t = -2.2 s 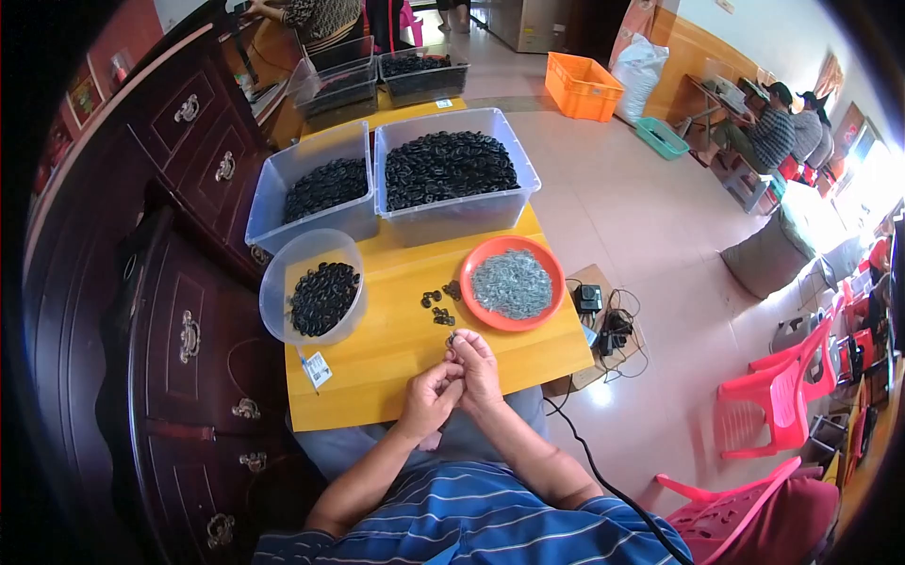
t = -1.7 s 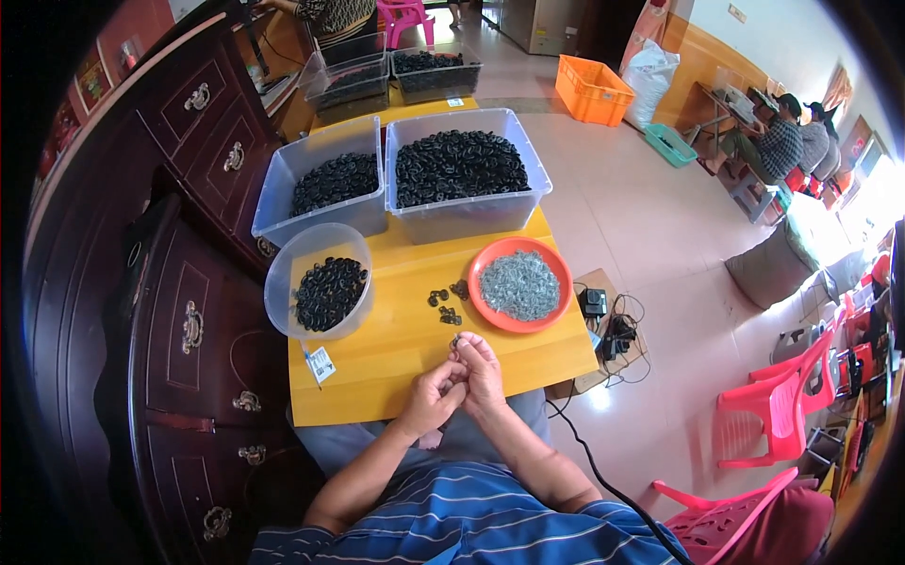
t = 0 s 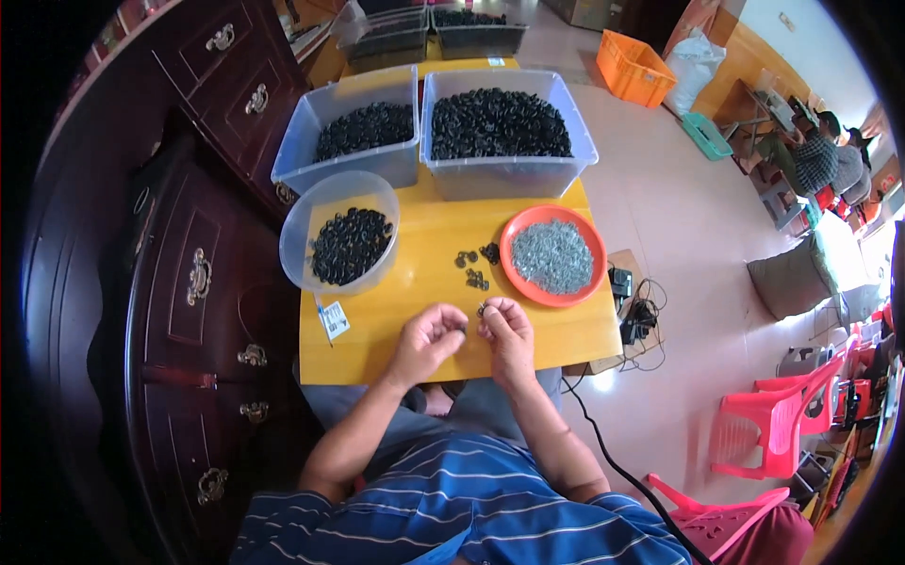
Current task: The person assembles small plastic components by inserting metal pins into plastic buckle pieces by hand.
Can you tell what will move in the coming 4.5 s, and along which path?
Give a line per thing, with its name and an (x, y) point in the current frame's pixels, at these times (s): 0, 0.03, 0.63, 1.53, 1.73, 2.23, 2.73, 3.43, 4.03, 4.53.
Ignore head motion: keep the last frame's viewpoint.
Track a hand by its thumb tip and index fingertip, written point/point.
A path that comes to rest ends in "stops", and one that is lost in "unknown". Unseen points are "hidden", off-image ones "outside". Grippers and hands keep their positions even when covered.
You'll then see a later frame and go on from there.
small black plastic buckle piece: (481, 312) (482, 309) (484, 304) (478, 309) (479, 310) (475, 315) (459, 326) stops
small black plastic buckle piece: (464, 331) (467, 335) hidden hidden hidden (473, 356) (445, 319) (450, 323) stops
left hand: (461, 336)/(464, 323) (465, 340)/(468, 327) (492, 358)/(493, 355) (483, 356)/(486, 349) (483, 363)/(490, 351) (471, 363)/(479, 350) (443, 329)/(447, 312) (448, 333)/(453, 316) (453, 338)/(463, 322) (460, 337)/(462, 307)
right hand: (488, 308)/(488, 303) (489, 306)/(489, 301) (491, 306)/(491, 300) (484, 311)/(481, 306) (484, 313)/(482, 307) (482, 314)/(482, 308) (467, 325)/(465, 319) (467, 325)/(465, 319) (465, 330)/(463, 327) (463, 318)/(454, 323)

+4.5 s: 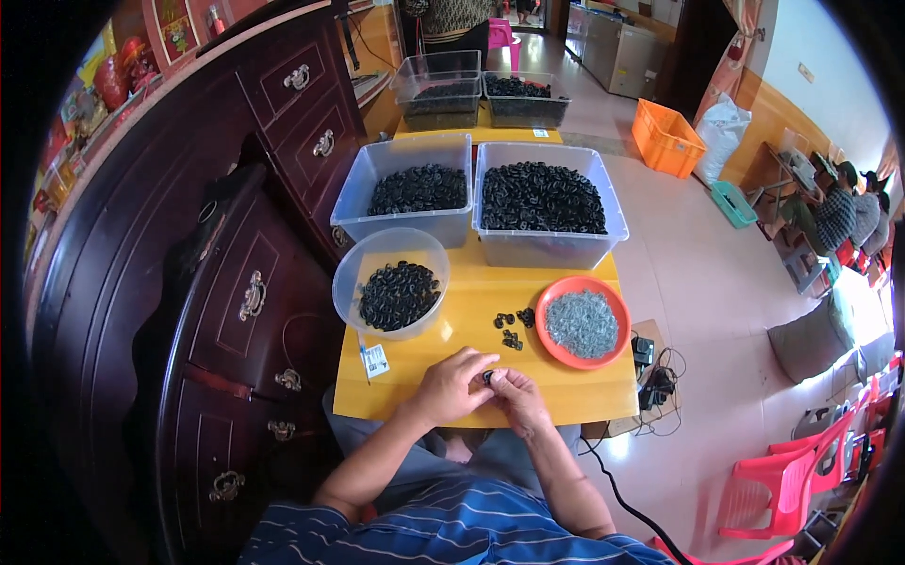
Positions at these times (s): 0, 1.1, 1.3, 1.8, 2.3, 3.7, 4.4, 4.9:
left hand: (492, 390)/(497, 364) (487, 384)/(493, 369) (485, 384)/(490, 368) (486, 381)/(493, 366) (491, 385)/(497, 370) (481, 354)/(481, 351) (501, 354)/(500, 347) (499, 353)/(495, 349)

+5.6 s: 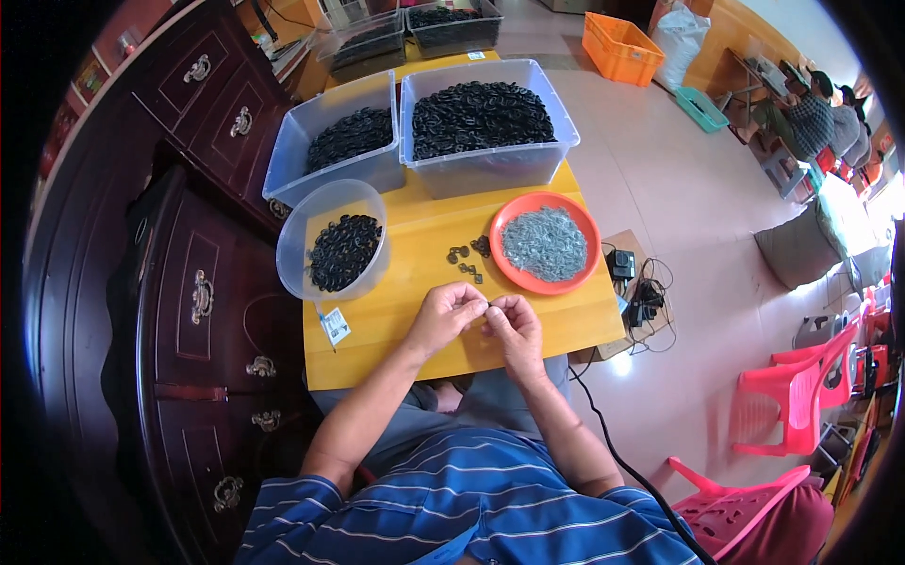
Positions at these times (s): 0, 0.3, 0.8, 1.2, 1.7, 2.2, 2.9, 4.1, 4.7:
small black plastic buckle piece: (488, 307) (524, 307) (549, 305) (549, 304) (550, 303) (551, 304) (554, 304) (529, 315) (502, 321)
tiny metal pin: hidden hidden hidden hidden hidden hidden hidden (515, 306) (500, 316)
left hand: (484, 302)/(484, 307) (514, 289)/(513, 290) (540, 296)/(545, 281) (542, 298)/(539, 287) (542, 299)/(538, 284) (539, 300)/(535, 287) (542, 292)/(533, 287) (511, 308)/(510, 306) (498, 321)/(499, 315)
right hand: (491, 310)/(494, 305) (525, 311)/(526, 296) (552, 307)/(551, 297) unknown

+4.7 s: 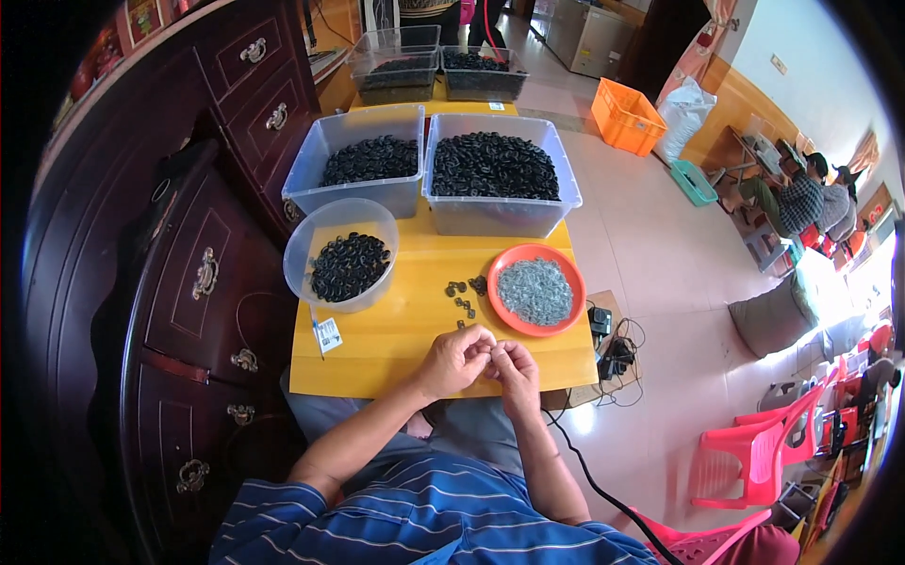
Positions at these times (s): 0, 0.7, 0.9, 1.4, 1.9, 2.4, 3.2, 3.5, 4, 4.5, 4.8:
small black plastic buckle piece: (492, 353) hidden hidden hidden (455, 343) (453, 348) (452, 352) (451, 353) (469, 348) (478, 344) (478, 345)
tiny metal pin: (491, 349) (466, 353) (458, 354) (447, 351) (441, 342) (447, 345) (447, 348) (447, 349) hidden hidden hidden
left hand: (487, 353)/(490, 348) (461, 357)/(464, 348) (452, 359)/(452, 352) (444, 352)/(442, 353) (436, 343)/(433, 344) (440, 346)/(437, 346) (440, 346)/(437, 346) (441, 346)/(437, 348) (451, 342)/(452, 336) (451, 300)/(454, 290) (454, 299)/(450, 295)
right hand: (498, 350)/(493, 348) (467, 356)/(463, 362) (466, 355)/(461, 361) (454, 356)/(456, 359) (457, 347)/(455, 343) (460, 350)/(457, 343) (457, 350)/(459, 346) (456, 350)/(458, 346) (474, 346)/(476, 341) (482, 344)/(480, 340) (482, 344)/(481, 340)

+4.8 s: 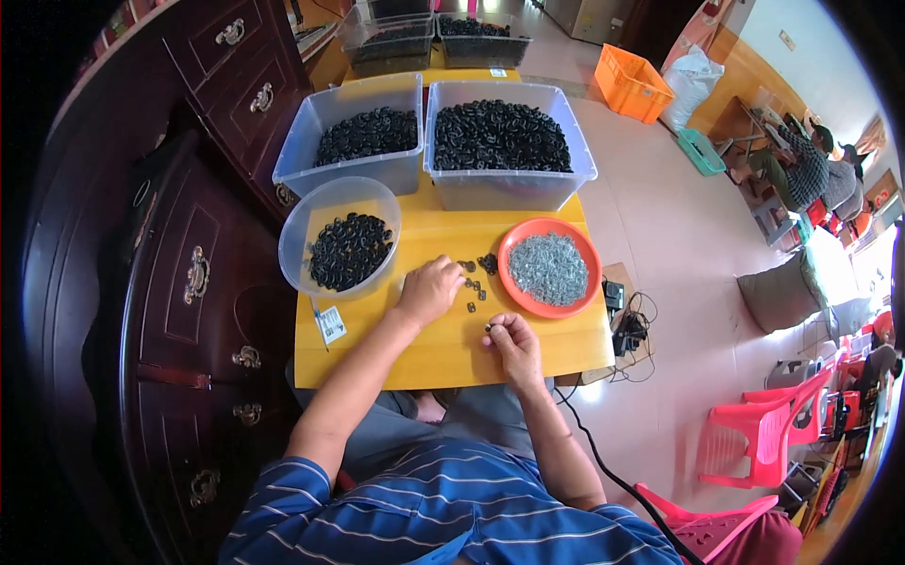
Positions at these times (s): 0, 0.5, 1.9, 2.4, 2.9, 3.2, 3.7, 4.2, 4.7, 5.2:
small black plastic buckle piece: (489, 328) (490, 327) (480, 317) (461, 336) (477, 330) (477, 329) (475, 334) (464, 339) stops
small black plastic buckle piece: (458, 286) (451, 315) (478, 355) (446, 328) (440, 325) (443, 327) (446, 330) (452, 332) stops
left hand: (462, 280)/(457, 275) (449, 305)/(452, 308) (477, 362)/(485, 347) (446, 334)/(449, 319) (447, 330)/(448, 320) (450, 331)/(451, 334) (451, 337)/(454, 323) (455, 343)/(457, 326) stops
right hand: (494, 327)/(492, 323) (496, 325)/(493, 323) (488, 313)/(486, 308) (468, 332)/(466, 327) (482, 327)/(481, 322) (483, 327)/(481, 321) (480, 331)/(479, 327) (472, 335)/(470, 330) stops

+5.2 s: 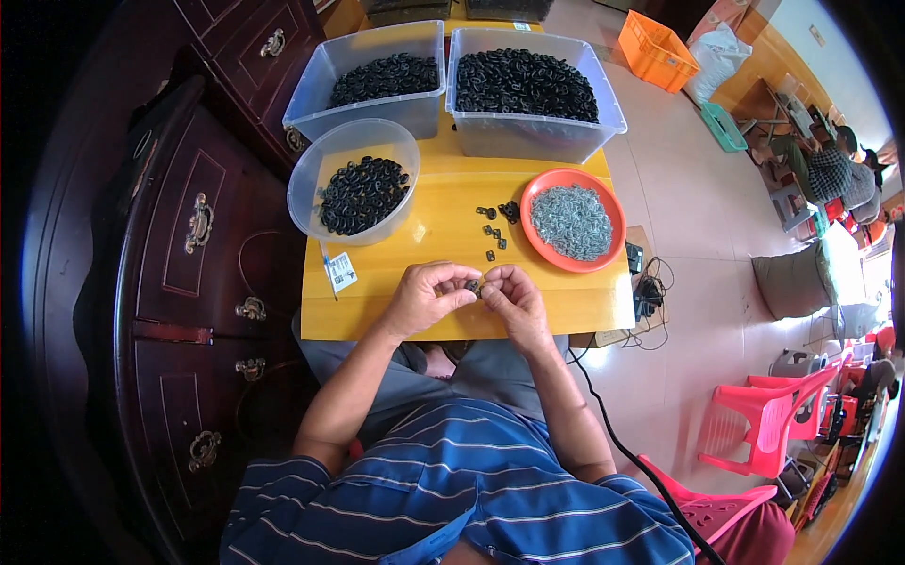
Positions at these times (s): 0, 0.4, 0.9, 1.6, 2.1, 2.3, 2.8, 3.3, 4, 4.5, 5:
left hand: (473, 296)/(477, 277) (476, 300)/(480, 282) (476, 299)/(480, 281) (480, 301)/(485, 280) (485, 288)/(484, 265) (483, 290)/(484, 269) (485, 294)/(482, 276) (480, 286)/(479, 274) (485, 281)/(486, 268) (439, 231)/(444, 227) (386, 169)/(387, 159)
right hand: (486, 289)/(488, 279) (485, 288)/(488, 277) (485, 289)/(489, 278) (486, 287)/(490, 279) (490, 277)/(492, 268) (498, 271)/(497, 270) (493, 274)/(497, 274) (491, 273)/(496, 272) (495, 269)/(500, 267) (490, 274)/(492, 274) (490, 277)/(491, 277)

